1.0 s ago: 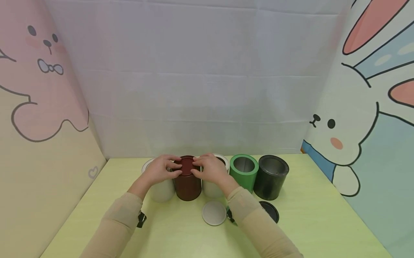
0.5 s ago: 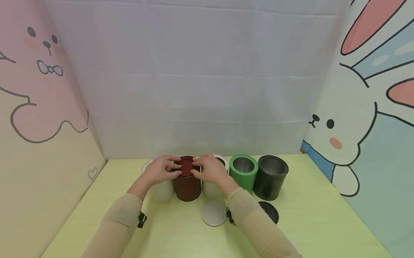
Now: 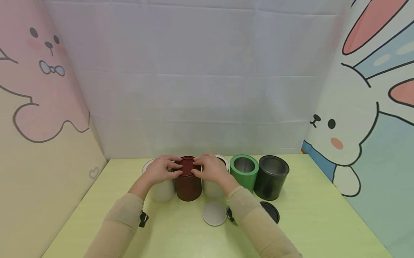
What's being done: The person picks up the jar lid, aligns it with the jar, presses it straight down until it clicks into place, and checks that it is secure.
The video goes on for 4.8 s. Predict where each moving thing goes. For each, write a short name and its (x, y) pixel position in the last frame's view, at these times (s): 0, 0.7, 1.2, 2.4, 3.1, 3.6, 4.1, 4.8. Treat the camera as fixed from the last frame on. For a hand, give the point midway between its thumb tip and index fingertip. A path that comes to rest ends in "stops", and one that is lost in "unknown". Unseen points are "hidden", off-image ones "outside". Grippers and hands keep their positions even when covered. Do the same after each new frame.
left hand: (180, 170) (180, 170) (181, 168) (186, 174) (197, 189) (203, 200) (205, 205) (206, 211)
right hand: (191, 167) (191, 167) (191, 168) (207, 178) (218, 192) (222, 200) (223, 205) (224, 210)

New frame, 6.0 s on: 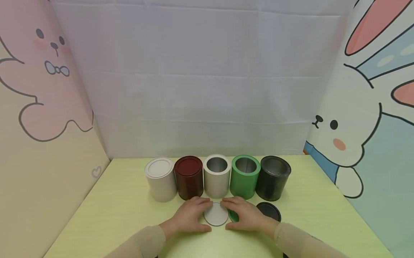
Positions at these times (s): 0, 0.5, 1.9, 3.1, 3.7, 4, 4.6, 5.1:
white round jar lid: (216, 214) (216, 213) (216, 215) (218, 204) (218, 196) (218, 193) (217, 183) (217, 172)
left hand: (210, 216) (210, 215) (209, 215) (210, 205) (210, 199) (210, 195) (210, 185) (209, 174)
right hand: (221, 215) (221, 215) (221, 214) (224, 204) (224, 197) (224, 193) (224, 184) (224, 174)

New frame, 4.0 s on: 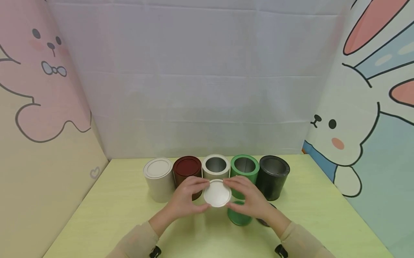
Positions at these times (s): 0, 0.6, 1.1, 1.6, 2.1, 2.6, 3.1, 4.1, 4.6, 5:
white round jar lid: (217, 193) (217, 183) (216, 173) (216, 164) (216, 161) (216, 162) (216, 162) stops
left hand: (209, 195) (209, 185) (208, 174) (209, 165) (209, 162) (209, 162) (209, 163) (210, 165) (210, 167) (210, 168)
right hand: (223, 193) (223, 184) (223, 174) (223, 165) (222, 161) (222, 162) (221, 163) (221, 164) stops

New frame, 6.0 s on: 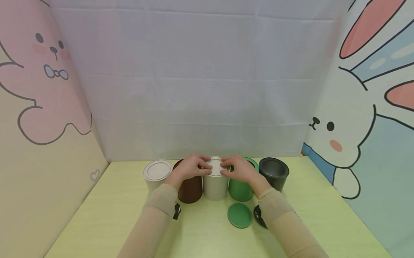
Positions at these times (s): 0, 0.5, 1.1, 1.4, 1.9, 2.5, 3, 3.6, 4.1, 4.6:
left hand: (211, 171) (210, 171) (211, 170) (210, 170) (213, 168) (220, 177) (225, 185) (233, 200) (235, 208) (236, 212)
right hand: (220, 169) (219, 169) (219, 169) (220, 169) (229, 170) (236, 181) (242, 191) (247, 201) (247, 207) (246, 212)

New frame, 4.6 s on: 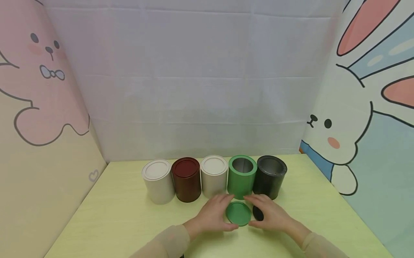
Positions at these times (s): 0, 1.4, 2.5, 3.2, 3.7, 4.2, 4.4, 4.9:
green round jar lid: (239, 214) (239, 213) (239, 214) (239, 212) (242, 208) (243, 204) (244, 200) (244, 191)
left hand: (235, 210) (233, 213) (233, 215) (234, 212) (235, 209) (236, 204) (237, 201) (238, 192)
right hand: (245, 210) (241, 214) (241, 215) (243, 213) (245, 210) (247, 204) (248, 201) (250, 191)

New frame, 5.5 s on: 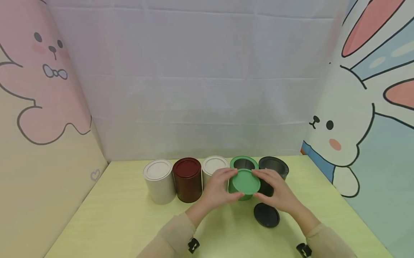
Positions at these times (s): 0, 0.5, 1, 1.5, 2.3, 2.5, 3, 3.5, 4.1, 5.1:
green round jar lid: (246, 182) (246, 173) (247, 165) (244, 162) (243, 165) stops
left hand: (239, 182) (240, 172) (241, 165) (239, 162) (239, 164) (239, 163) (238, 164) (239, 167) stops
right hand: (252, 183) (252, 174) (253, 166) (251, 164) (250, 164) (249, 165) (249, 166) (249, 167) stops

